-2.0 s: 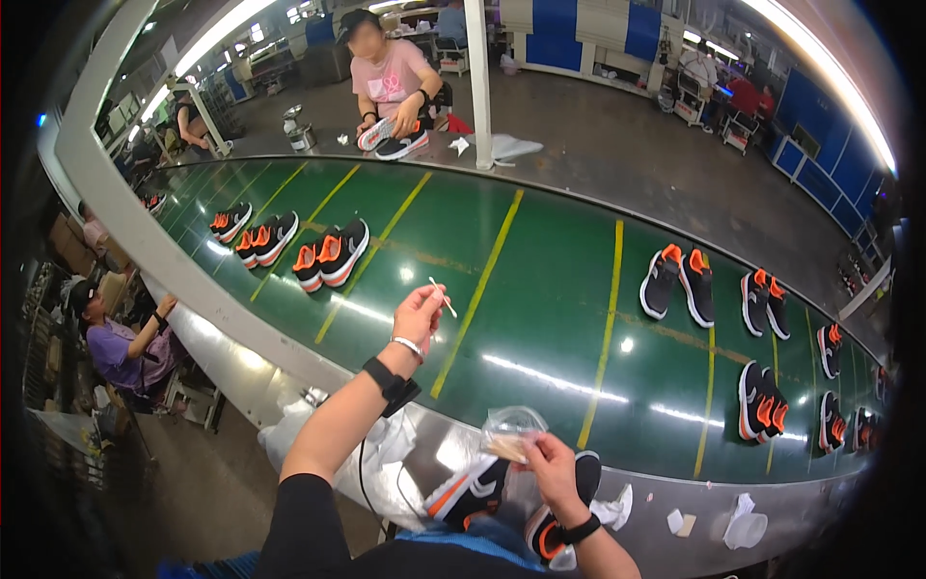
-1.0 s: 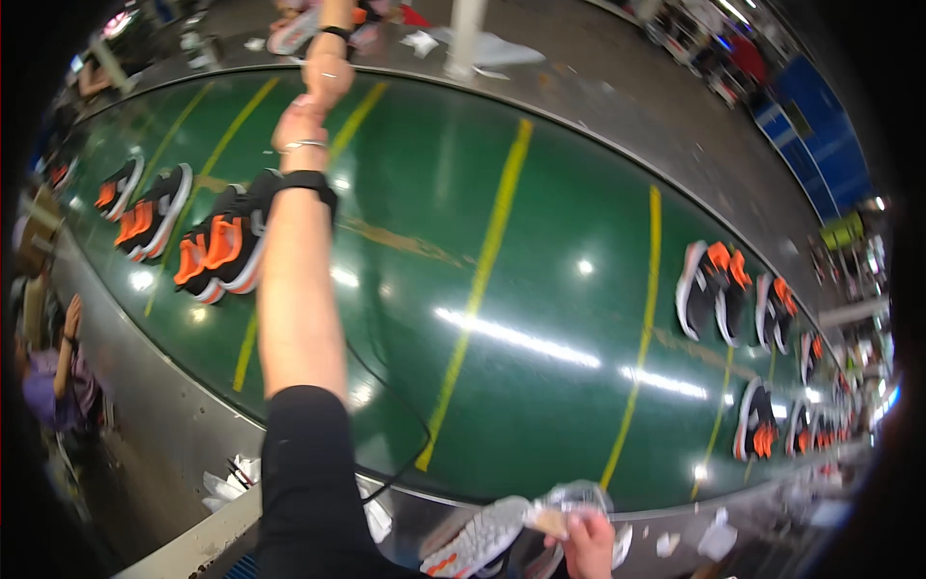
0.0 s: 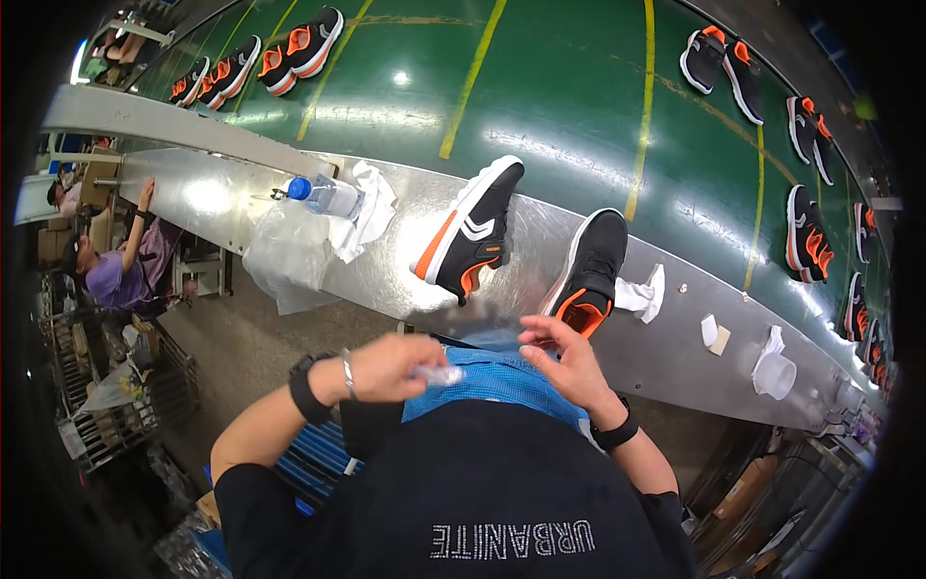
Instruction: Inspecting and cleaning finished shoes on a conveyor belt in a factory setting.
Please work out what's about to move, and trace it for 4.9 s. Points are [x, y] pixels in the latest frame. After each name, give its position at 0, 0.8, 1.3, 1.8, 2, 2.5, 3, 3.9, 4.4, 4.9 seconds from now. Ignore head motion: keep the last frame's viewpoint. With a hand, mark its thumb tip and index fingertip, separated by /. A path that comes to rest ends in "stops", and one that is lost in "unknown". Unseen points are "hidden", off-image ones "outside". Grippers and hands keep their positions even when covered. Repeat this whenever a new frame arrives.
black and orange sneaker: [470, 232] [470, 232] [470, 232] [473, 222] [469, 227] [484, 257] [479, 252] [461, 238] [456, 254] [462, 262]
black and orange sneaker: [587, 272] [587, 272] [587, 281] [580, 284] [584, 288] [570, 279] [563, 273] [533, 280] [546, 275] [551, 275]
left hand: [423, 384]/[426, 373] [448, 369]/[445, 363] [427, 389]/[430, 378] [468, 265]/[442, 197] [451, 264]/[443, 214] [452, 274]/[475, 262] [446, 271]/[464, 262] [457, 285]/[423, 217] [441, 282]/[419, 224] [440, 265]/[440, 231]
right hand: [524, 351]/[524, 323] [523, 372]/[526, 349] [579, 326]/[609, 305] [579, 328]/[586, 301] [583, 334]/[581, 313] [579, 320]/[571, 300] [573, 312]/[564, 290] [547, 294]/[572, 267] [571, 286]/[564, 267] [579, 294]/[568, 271]

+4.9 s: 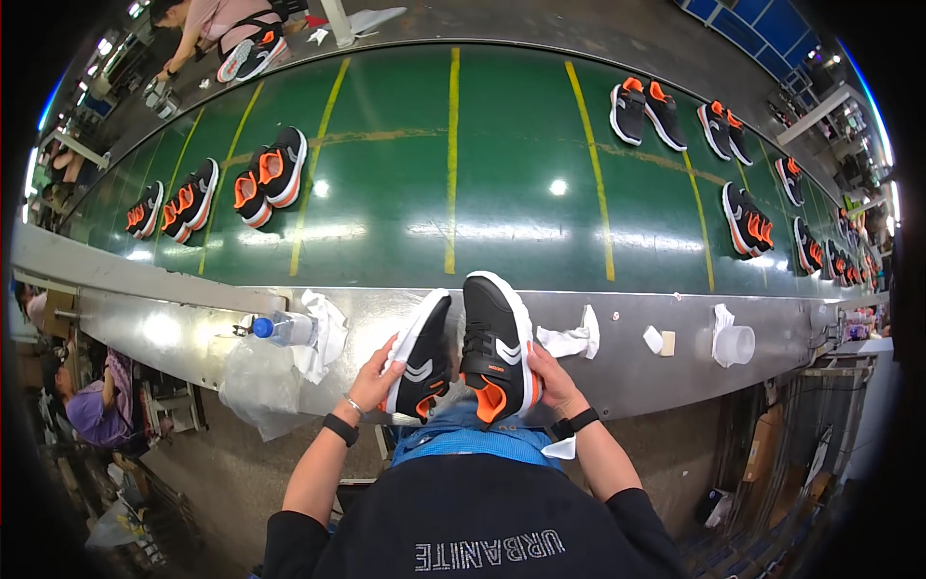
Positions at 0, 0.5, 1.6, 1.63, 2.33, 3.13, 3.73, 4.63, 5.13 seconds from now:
black and orange sneaker: [420, 356] [421, 347] [653, 207] [650, 206] [661, 200] stops
black and orange sneaker: [496, 346] [486, 344] [688, 213] [684, 210] [693, 213] stops
black and orange sneaker: [253, 190] [253, 190] [253, 190] [253, 190] [294, 184] [397, 339] [392, 341] [384, 340] [365, 345]
black and orange sneaker: [282, 168] [282, 168] [282, 168] [282, 168] [330, 135] [461, 347] [448, 349] [444, 353] [436, 374]
left hand: [402, 363]/[394, 335] [399, 349]/[404, 343] [365, 199]/[348, 175] [339, 194]/[322, 171] [336, 205]/[310, 204] [408, 400]/[390, 366] [382, 367]/[394, 363] [373, 365]/[385, 356] [358, 369]/[360, 338]
right hand: [527, 354]/[512, 338] [497, 386]/[498, 364] [666, 252]/[675, 223] [667, 250]/[677, 221] [807, 230]/[815, 152] [471, 397]/[493, 365] [481, 372]/[470, 355] [475, 370]/[469, 351] [469, 385]/[477, 349]

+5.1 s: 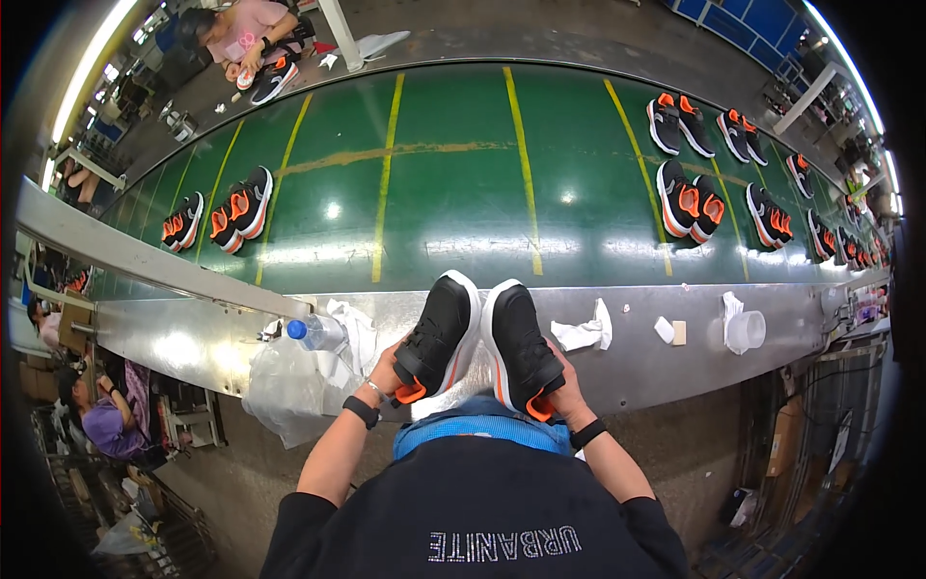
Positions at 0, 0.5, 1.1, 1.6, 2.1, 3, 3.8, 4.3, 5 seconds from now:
black and orange sneaker: [437, 336] [416, 342] [427, 353] [412, 350] [410, 341] stops
black and orange sneaker: [519, 349] [509, 350] [483, 343] [486, 341] [483, 346] [505, 333] [507, 339] [497, 341] [517, 334]
small white cloth: [584, 330] [584, 330] [584, 330] [584, 330] [584, 330] [584, 391] [721, 341] [753, 335] [550, 353]
left hand: [423, 364]/[424, 335] [396, 372]/[386, 328] [413, 367]/[397, 342] [391, 337]/[405, 339] [401, 355]/[383, 329] [595, 362]/[599, 370] [475, 388]/[475, 388] [484, 398]/[456, 384] [528, 384]/[507, 389]
right hand: [534, 369]/[539, 336] [524, 381]/[540, 338] [510, 361]/[520, 334] [516, 341]/[508, 333] [509, 358]/[517, 339] [616, 366]/[615, 357] [724, 340]/[720, 338] [755, 335]/[753, 328] [557, 356]/[555, 349]

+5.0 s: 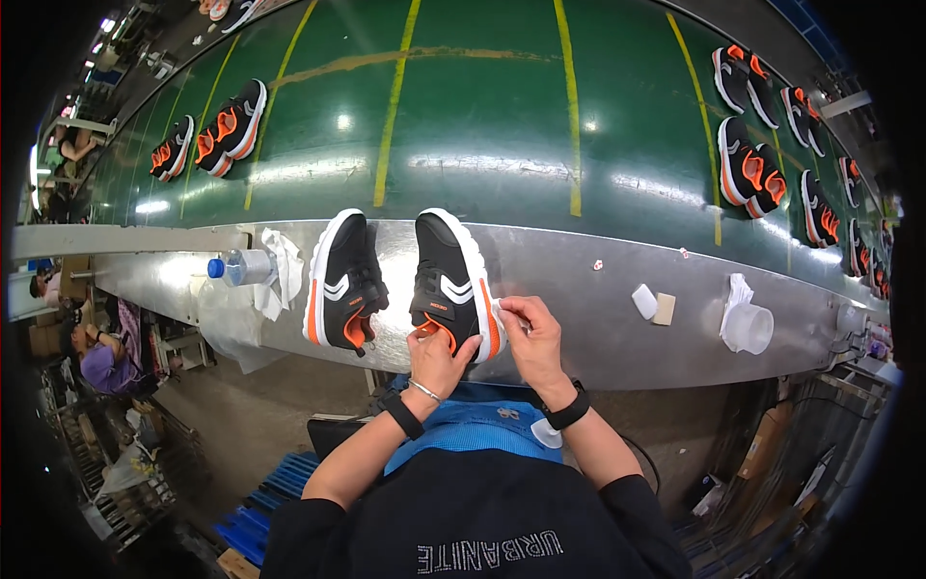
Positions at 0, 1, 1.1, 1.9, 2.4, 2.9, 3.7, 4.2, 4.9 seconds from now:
small white cloth: [501, 308] [474, 269] [473, 273] [505, 294] [467, 273] [480, 305] [509, 343] [458, 256] [469, 239]
left hand: [475, 339]/[452, 340] [472, 347]/[451, 360] [472, 347]/[451, 360] [461, 353]/[456, 343] [460, 348]/[454, 344] [469, 335]/[456, 343] [459, 333]/[446, 350] [462, 340]/[458, 338] [468, 339]/[455, 351]
right hand: [507, 314]/[505, 305] [484, 281]/[482, 274] [483, 281]/[482, 275] [497, 308]/[497, 301] [475, 270]/[474, 267] [483, 309]/[484, 307] [480, 378]/[476, 375] [462, 253]/[462, 250] [431, 215]/[433, 214]

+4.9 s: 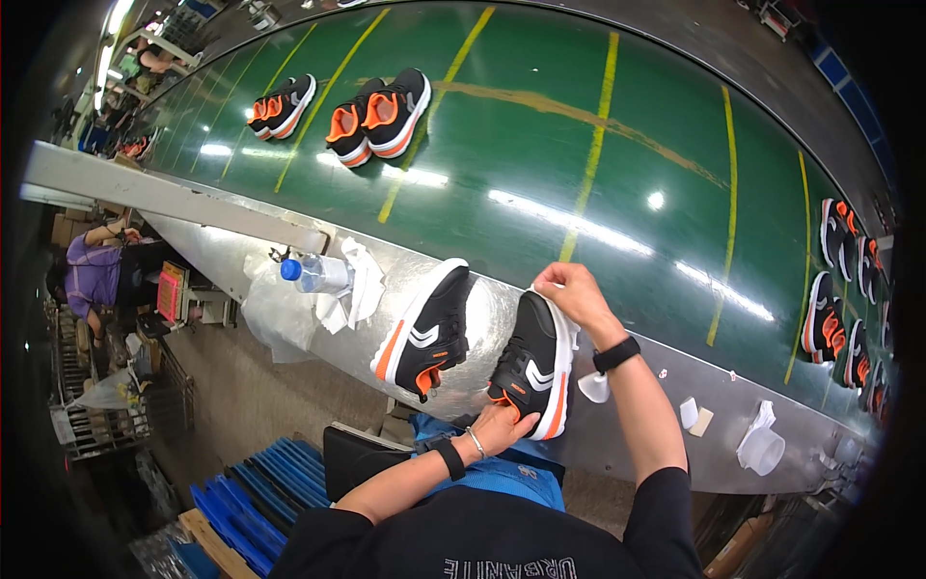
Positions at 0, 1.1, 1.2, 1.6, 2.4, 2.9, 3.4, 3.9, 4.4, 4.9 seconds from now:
black and orange sneaker: [427, 329] [421, 318] [427, 319] [438, 319] [441, 321] [440, 316] [421, 327] [398, 344] [393, 345] [391, 342]
black and orange sneaker: [534, 363] [546, 364] [544, 369] [511, 353] [514, 355] [520, 353] [488, 357] stops
small white cloth: [567, 321] [601, 395] [601, 395] [601, 395] [601, 395] [601, 395] [588, 392] [493, 359] [429, 310] [433, 310]
left hand: [535, 417]/[517, 422] [417, 358]/[384, 308] [409, 349]/[417, 328] [401, 339]/[424, 332] [403, 347]/[423, 339] [398, 345]/[419, 333] [384, 346]/[378, 305] [387, 348]/[396, 298] [381, 357]/[395, 307] [383, 359]/[392, 304]
right hand: [540, 288]/[541, 287] [537, 399]/[554, 383] [542, 406]/[548, 389] [511, 396]/[508, 376] [513, 395]/[514, 374] [517, 399]/[517, 375] [597, 391]/[611, 383] [490, 361]/[493, 355] [418, 304]/[427, 305] [422, 301]/[428, 303]

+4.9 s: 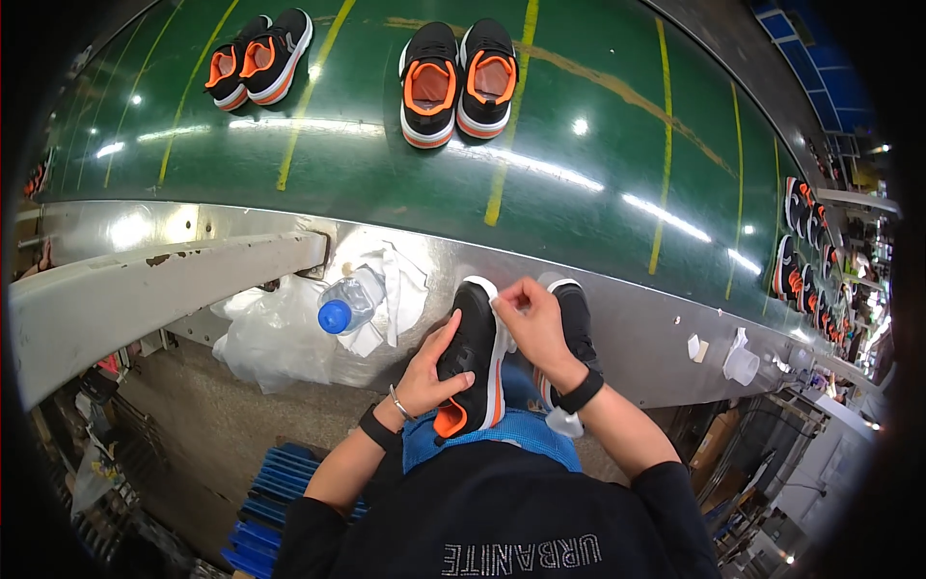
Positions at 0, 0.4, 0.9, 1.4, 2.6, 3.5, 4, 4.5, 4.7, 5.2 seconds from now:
black and orange sneaker: [472, 359] [474, 359] [475, 359] [471, 359] [473, 358] [466, 351] [478, 329] [471, 328] [487, 344] [487, 380]
small white cloth: [499, 307] [494, 295] [475, 276] [509, 329] [485, 287] [493, 352] [653, 392] [625, 346] [547, 385] [536, 420]
left hand: [469, 380]/[457, 313] [471, 381]/[458, 314] [469, 377]/[457, 312] [465, 378]/[451, 315] [468, 374]/[455, 311] [457, 359]/[443, 302] [464, 328]/[444, 270] [465, 326]/[441, 274] [474, 341]/[460, 284] [469, 382]/[467, 329]
right hand: [497, 303]/[503, 303] [496, 296]/[501, 294] [484, 274]/[488, 272] [508, 348]/[505, 343] [493, 292]/[493, 292] [503, 358]/[504, 356] [662, 374]/[661, 371] [642, 346]/[641, 341] [569, 387]/[567, 381] [551, 427]/[549, 423]

